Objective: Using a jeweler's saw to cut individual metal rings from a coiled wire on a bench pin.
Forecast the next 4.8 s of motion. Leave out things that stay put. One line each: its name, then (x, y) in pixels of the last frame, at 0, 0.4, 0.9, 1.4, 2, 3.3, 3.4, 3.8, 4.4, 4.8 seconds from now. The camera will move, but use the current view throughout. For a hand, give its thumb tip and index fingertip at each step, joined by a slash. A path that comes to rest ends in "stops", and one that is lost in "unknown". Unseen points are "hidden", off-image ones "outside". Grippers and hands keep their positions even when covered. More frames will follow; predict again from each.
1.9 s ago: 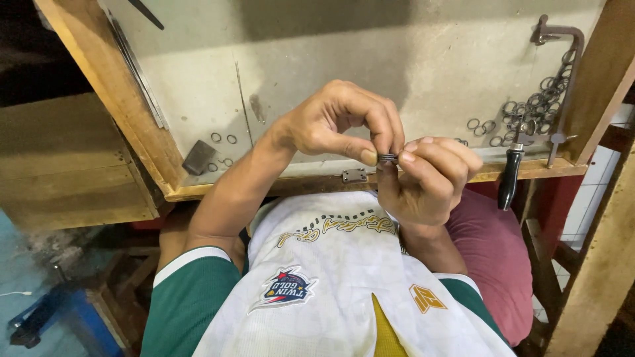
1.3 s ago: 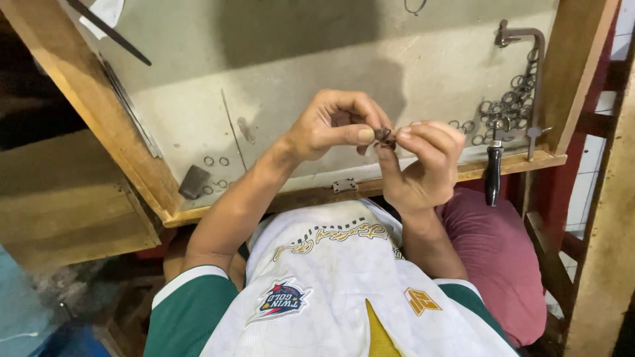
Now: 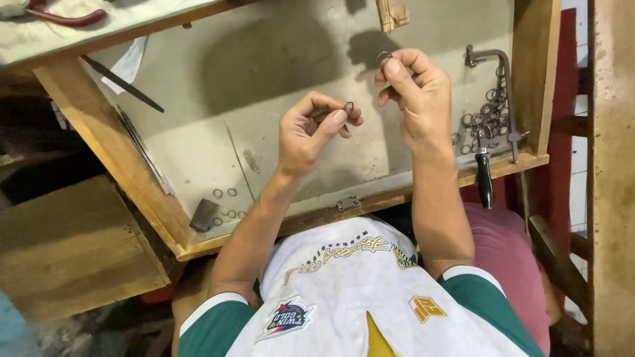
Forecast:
dark metal ring stack: (348, 108) (367, 132) (377, 155) (378, 166) (381, 171) (381, 177) (381, 180) (380, 180) (378, 179) (378, 171)
dark metal ring: (385, 60) (395, 132) (382, 157) (381, 166) (384, 171) (383, 177) (383, 179) (382, 178) (380, 177) (380, 169)
left hand: (343, 115)/(344, 112) (366, 141)/(365, 133) (374, 160)/(377, 152) (376, 172)/(379, 168) (377, 178)/(384, 175) (379, 185)/(384, 182) (379, 187)/(384, 184) (381, 188)/(382, 184) (379, 184)/(380, 184) (378, 177)/(377, 174)
right hand: (386, 63)/(385, 65) (377, 137)/(394, 132) (374, 162)/(387, 140) (367, 178)/(385, 152) (372, 159)/(385, 155) (378, 157)/(385, 163) (380, 156)/(385, 166) (378, 159)/(385, 167) (371, 165)/(381, 166) (369, 172)/(395, 146)

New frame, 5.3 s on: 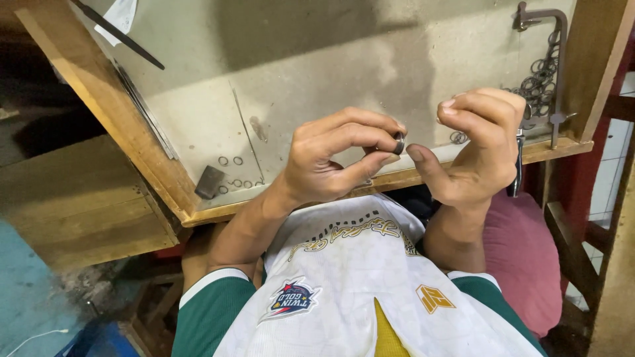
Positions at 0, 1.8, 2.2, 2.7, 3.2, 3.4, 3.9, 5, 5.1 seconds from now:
dark metal ring stack: (398, 144) (390, 112) (393, 115) (395, 116) (396, 118) (397, 119) (392, 120) (385, 114) (383, 116)
dark metal ring: (402, 144) (394, 112) (397, 115) (401, 117) (401, 117) (402, 118) (396, 120) (389, 115) (387, 117)
thin metal file: hidden hidden (543, 115) (530, 166) (527, 170) (527, 170) (524, 172) (537, 98) (516, 28)
left hand: (393, 154)/(394, 148) (387, 126)/(386, 121) (390, 127)/(391, 122) (392, 130)/(392, 123) (394, 134)/(393, 125) (393, 134)/(394, 126) (390, 134)/(388, 126) (377, 126)/(380, 122) (374, 127)/(379, 123)

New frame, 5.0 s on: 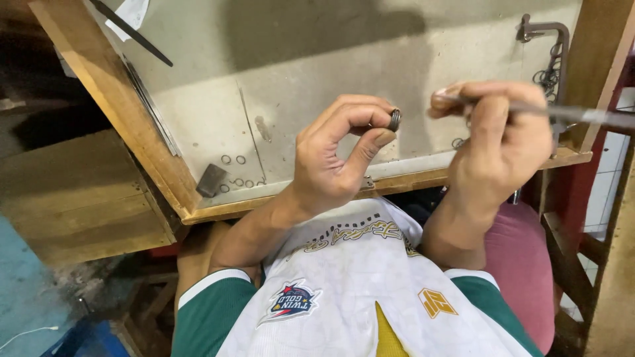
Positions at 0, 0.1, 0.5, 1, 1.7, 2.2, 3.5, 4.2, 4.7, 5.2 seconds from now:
dark metal ring stack: (394, 120) (392, 122) (383, 130) (386, 163) (373, 181) (372, 180) (401, 138) hidden hidden outside
dark metal ring: (398, 121) (396, 123) (387, 131) (390, 167) (375, 183) (374, 183) (405, 140) (436, 90) (438, 40) (429, 20)
thin metal file: (541, 109) (521, 42) hidden hidden hidden hidden hidden hidden hidden hidden
left hand: (386, 131)/(389, 127) (383, 132)/(387, 128) (376, 139)/(378, 135) (374, 169)/(379, 165) (365, 185)/(371, 183) (365, 185)/(371, 182) (399, 143)/(399, 141) outside (429, 45)/(433, 39) (423, 27)/(422, 27)
right hand: (489, 88)/(474, 90) (528, 17)/(495, 36) outside (379, 158)/(412, 141) (369, 163)/(393, 171) (371, 164)/(391, 169) (384, 138)/(416, 130) (427, 94)/(453, 84) (433, 45)/(454, 35) (547, 81)/(565, 88)

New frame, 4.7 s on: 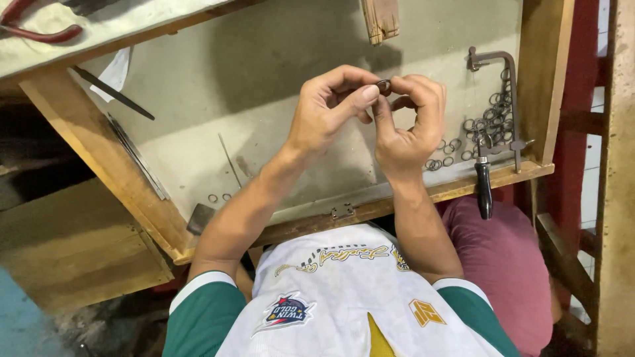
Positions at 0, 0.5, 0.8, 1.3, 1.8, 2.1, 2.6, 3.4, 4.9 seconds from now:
dark metal ring: (384, 87) (375, 69) (380, 48) stops
jeweler's saw with black handle: (498, 131) (498, 131) (497, 128) (467, 65) (445, 24) (443, 21) (434, 19) (439, 23) (442, 20)
left hand: (375, 93)/(380, 85) (370, 76)/(371, 74) (374, 57)/(373, 60) (374, 56)/(374, 63) (369, 52)/(367, 57) (367, 53)/(364, 61) (367, 48)/(367, 60) (369, 46)/(374, 60) (369, 49)/(373, 58)
right hand: (380, 91)/(396, 82) (490, 112)/(510, 115) (468, 162)/(491, 157) (417, 77)/(421, 68) (386, 53)/(394, 52) (385, 53)/(395, 55) (387, 52)/(392, 56) (387, 51)/(393, 51) (386, 47)/(391, 55)

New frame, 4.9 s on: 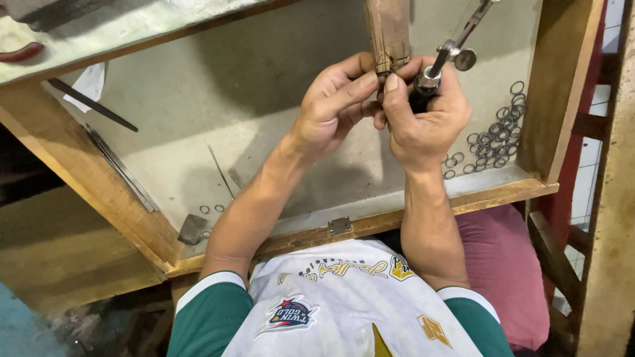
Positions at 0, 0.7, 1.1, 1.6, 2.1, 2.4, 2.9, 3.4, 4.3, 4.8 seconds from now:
jeweler's saw with black handle: (456, 45) (455, 38) (453, 42) (454, 42) (455, 45) (458, 50) (459, 47) (458, 53) (418, 121) (401, 115)
right hand: (395, 73)/(399, 81) (396, 74)/(401, 80) (395, 76)/(400, 80) (395, 77)/(398, 83) (396, 77)/(398, 85) (395, 79)/(397, 85) (397, 77)/(399, 79) (395, 78)/(395, 79) (407, 158)/(414, 133) (395, 162)/(398, 136)

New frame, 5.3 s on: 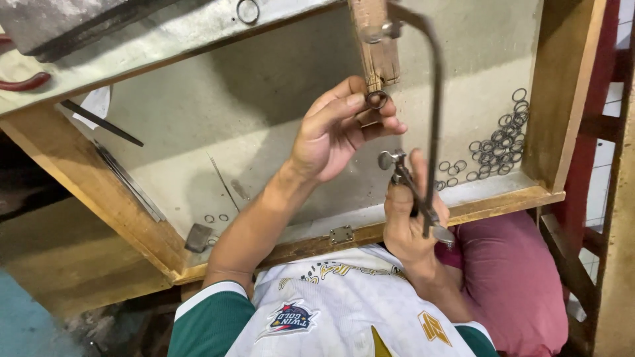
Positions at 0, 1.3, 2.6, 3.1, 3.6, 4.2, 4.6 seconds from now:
jeweler's saw with black handle: (419, 144) (470, 78) (475, 102) (477, 99) (421, 119) (392, 129) (395, 130)
left hand: (358, 97)/(369, 101) (367, 93)/(375, 101) (371, 85)/(381, 93) (369, 87)/(380, 91) (367, 89)/(376, 99) (366, 91)/(377, 95) (366, 90)/(380, 93)
right hand: (402, 183)/(411, 151) (390, 95)/(393, 97) (388, 98)/(391, 103) (391, 96)/(393, 99) (412, 164)/(424, 127) (394, 173)/(389, 148) (396, 174)/(392, 149)

